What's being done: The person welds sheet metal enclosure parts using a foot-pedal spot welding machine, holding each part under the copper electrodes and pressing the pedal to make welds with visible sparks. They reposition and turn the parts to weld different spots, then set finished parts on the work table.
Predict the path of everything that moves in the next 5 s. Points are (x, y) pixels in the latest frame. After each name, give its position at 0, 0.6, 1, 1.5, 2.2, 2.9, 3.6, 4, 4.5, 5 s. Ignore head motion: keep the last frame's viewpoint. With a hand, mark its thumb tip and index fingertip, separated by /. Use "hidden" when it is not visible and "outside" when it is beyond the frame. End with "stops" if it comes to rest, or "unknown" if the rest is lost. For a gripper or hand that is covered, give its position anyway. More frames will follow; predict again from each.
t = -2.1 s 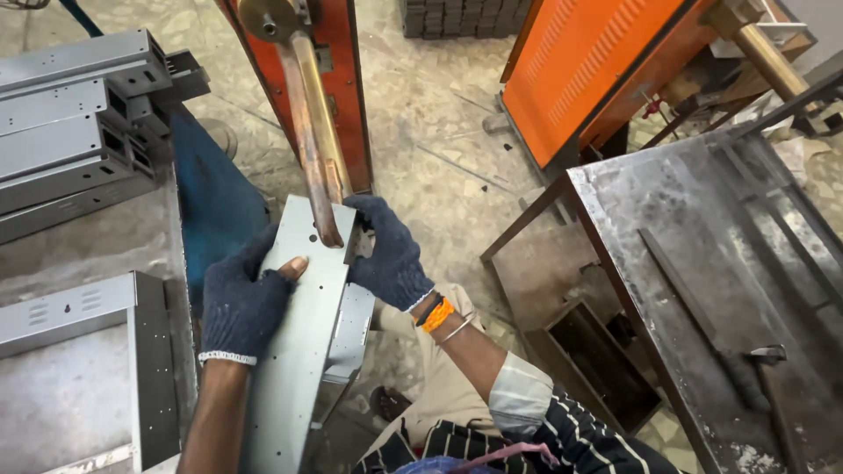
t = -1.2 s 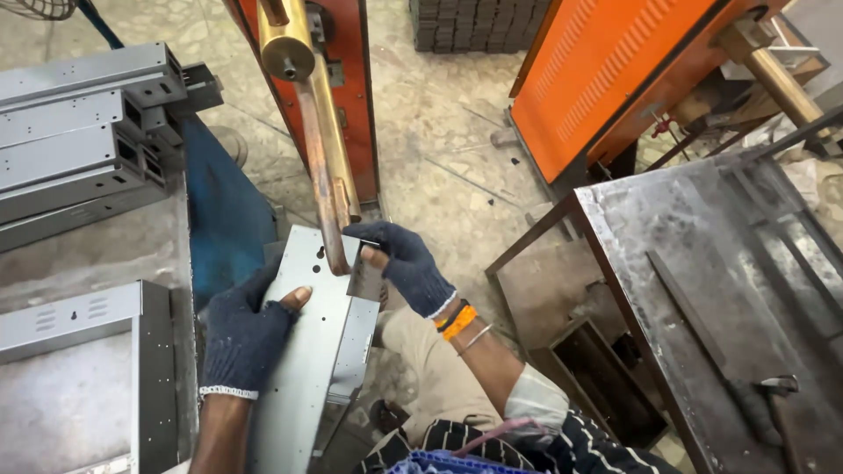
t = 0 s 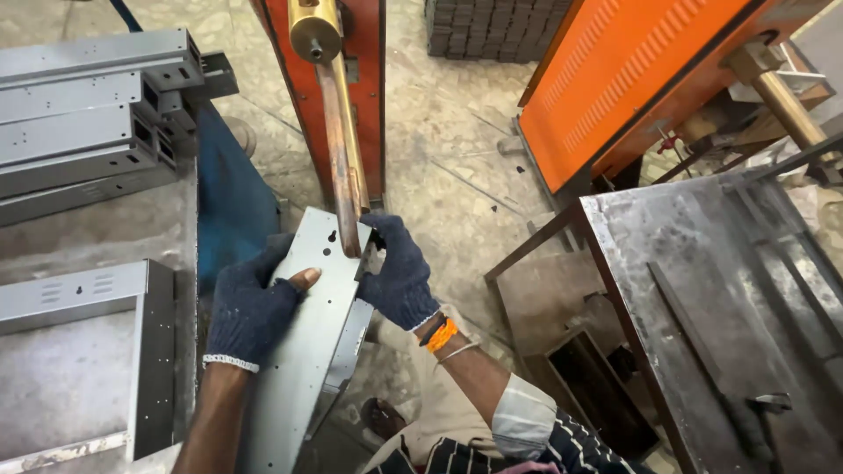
grey sheet metal enclosure frame: (302, 345) (302, 343) (304, 334) (295, 338) (238, 336) (311, 365) (410, 455) (487, 418) (537, 353) (813, 407)
small flat metal strip: (377, 240) hidden hidden hidden hidden (399, 261) (456, 297) (534, 299) (555, 219) (598, 163)
left hand: (315, 271)/(299, 240) (310, 273)/(298, 243) (314, 255)/(300, 225) (310, 255)/(297, 229) (296, 249)/(280, 242) (306, 264)/(297, 259) (445, 320)/(426, 294) (532, 314)/(510, 327) (547, 239)/(525, 259) (589, 181)/(587, 195)
right hand: (339, 271)/(367, 218) (340, 274)/(366, 223) (348, 259)/(372, 207) (363, 274)/(375, 215) (365, 309)/(367, 247) (396, 274)/(392, 246) (492, 296)/(492, 284) (583, 363)/(577, 340) (574, 393)/(590, 393) (806, 369)/(836, 390)

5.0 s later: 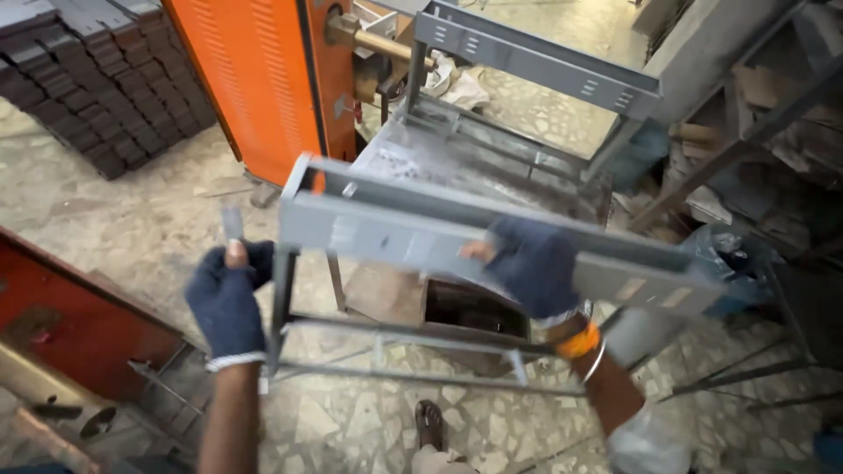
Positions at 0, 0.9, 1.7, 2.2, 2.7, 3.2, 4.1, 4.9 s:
grey sheet metal enclosure frame: (461, 283) (551, 60) (551, 49) (229, 334) stops
long flat file with black handle: (482, 237) (482, 237) (482, 237) (477, 232) (388, 247) (175, 415) outside outside
small flat metal strip: (233, 224) (372, 197) (391, 191) (372, 221) (240, 389) outside outside outside
left hand: (238, 244)/(258, 248) (375, 206)/(384, 212) (394, 197)/(401, 204) (378, 227)/(381, 227) (264, 374)/(279, 375) outside outside outside
right hand: (459, 248)/(487, 241) (489, 105)/(504, 87) (483, 89)/(494, 68) (483, 250)/(498, 232) (396, 266)/(390, 248) (235, 362)/(190, 369) (166, 445)/(141, 457) (195, 401)/(178, 413)

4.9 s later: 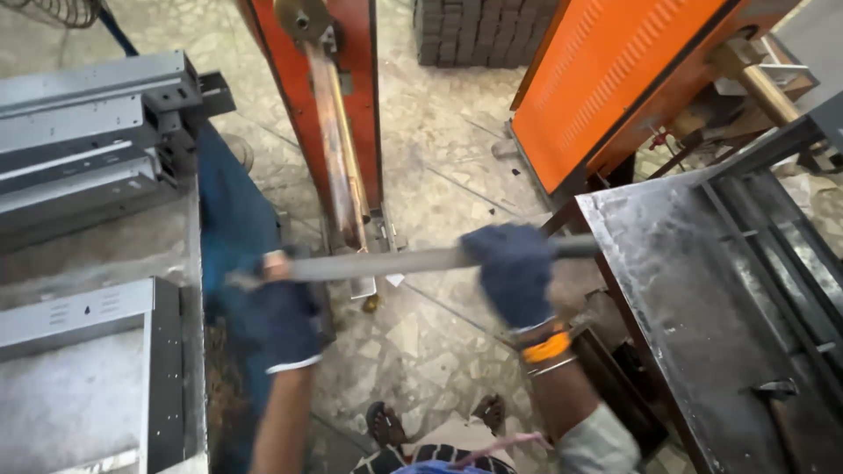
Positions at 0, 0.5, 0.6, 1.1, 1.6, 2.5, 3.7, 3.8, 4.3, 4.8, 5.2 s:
long flat file with black handle: (415, 261) (387, 248) (419, 242) (438, 232) (384, 257) (381, 238) (349, 260) (376, 253) (534, 238) (651, 280) (646, 253)
small flat metal strip: (244, 280) (218, 284) (259, 275) (267, 264) (202, 276) (164, 275) (119, 294) (165, 275) (379, 250) (491, 237) (562, 212)
left hand: (269, 256)/(270, 266) (241, 255)/(260, 268) (275, 253)/(288, 255) (284, 244)/(305, 245) (228, 247)/(244, 250) (236, 241)/(249, 227) (156, 255)/(165, 240) (196, 245)/(200, 233) (301, 248)/(297, 244) (512, 233)/(517, 244) (582, 212)/(582, 215)
right hand: (480, 246)/(466, 244) (447, 232)/(432, 228) (469, 228)/(453, 225) (478, 220)/(464, 217) (460, 243)/(448, 225) (450, 214)/(435, 181) (439, 249)/(427, 205) (455, 251)/(440, 203) (536, 264)/(542, 262) (633, 264)/(637, 271) (643, 263)/(648, 259)

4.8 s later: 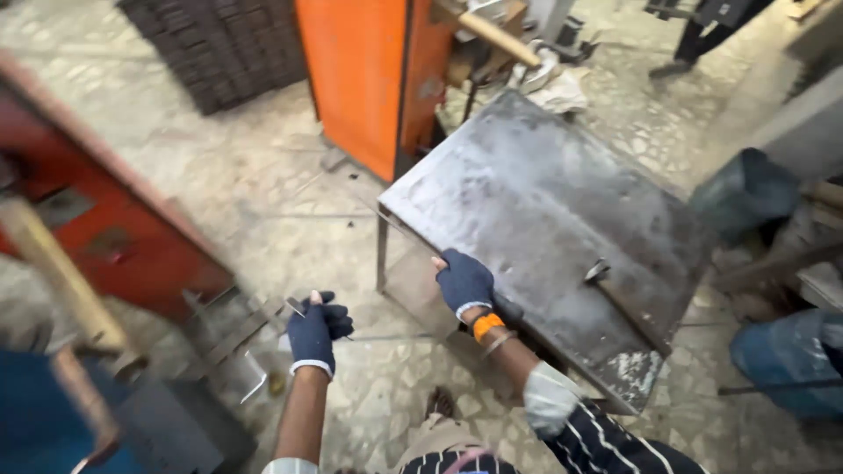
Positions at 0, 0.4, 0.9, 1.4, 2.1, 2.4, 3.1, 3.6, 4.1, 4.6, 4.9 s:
long flat file with black handle: (454, 270) (456, 232) (445, 220) (454, 237) stops
small flat metal strip: (296, 308) (343, 253) (336, 250) (268, 318) hidden hidden hidden hidden hidden hidden hidden
left hand: (315, 293)/(330, 297) (361, 244)/(368, 242) (354, 240)/(358, 238) (284, 317)/(293, 312) outside outside outside/(195, 452) (311, 410)/(304, 367) (292, 434)/(302, 412) outside outside
right hand: (436, 261)/(444, 264) (461, 239)/(462, 233) (461, 230)/(459, 222) (331, 317)/(326, 308) outside outside (228, 444)/(232, 428) (329, 332)/(315, 340) (301, 379)/(281, 366) (242, 449)/(239, 424) (159, 455)/(176, 434)

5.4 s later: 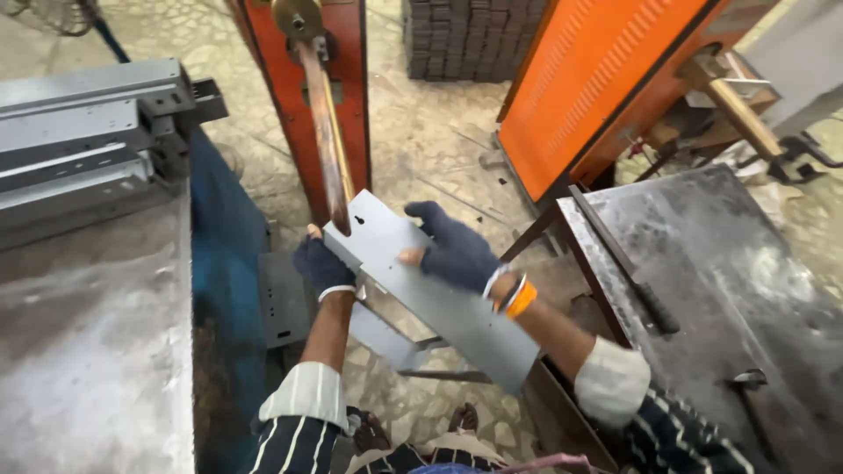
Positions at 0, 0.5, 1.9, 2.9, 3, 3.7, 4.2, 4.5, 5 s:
left hand: (309, 224)/(329, 232) (312, 226)/(335, 231) (323, 261)/(322, 246) (316, 281)/(319, 251) (315, 266)/(317, 242) (335, 229)/(340, 215) (342, 228)/(339, 207) stops
right hand: (401, 256)/(411, 207) (390, 294)/(400, 215) (392, 313)/(394, 225) (394, 303)/(396, 219) (394, 303)/(393, 218) (386, 303)/(387, 219) (384, 305)/(389, 223) (375, 285)/(408, 204) (411, 259)/(436, 118)

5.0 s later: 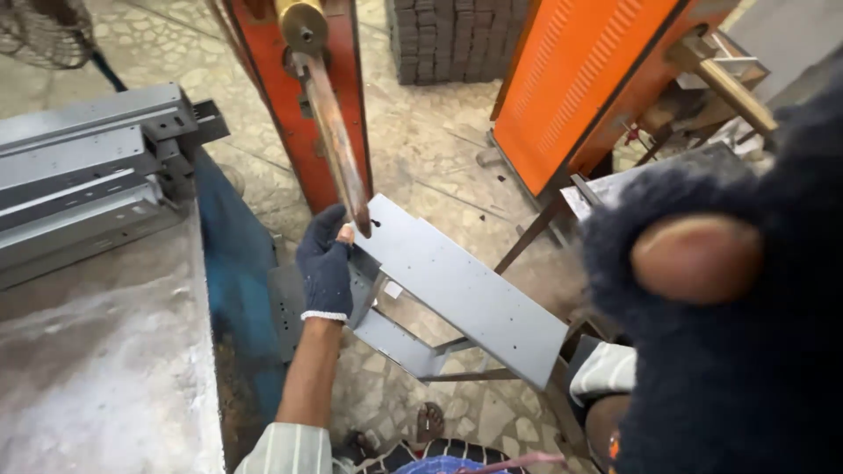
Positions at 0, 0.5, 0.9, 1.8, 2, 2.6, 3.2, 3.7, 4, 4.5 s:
left hand: (348, 226)/(341, 209) (349, 225)/(341, 207) (353, 220)/(345, 201) (349, 221)/(343, 208) (348, 223)/(342, 212) (347, 223)/(345, 218) (374, 268)/(349, 215) (385, 241)/(344, 224) (379, 244)/(345, 228) (394, 253)/(352, 233)
right hand: (453, 244)/(457, 111) (456, 174)/(454, 124) (466, 242)/(451, 126) (401, 291)/(399, 204) (407, 292)/(399, 206) (410, 288)/(398, 207) (412, 289)/(399, 205) (406, 290)/(397, 206) (407, 294)/(402, 213) (411, 300)/(406, 218)

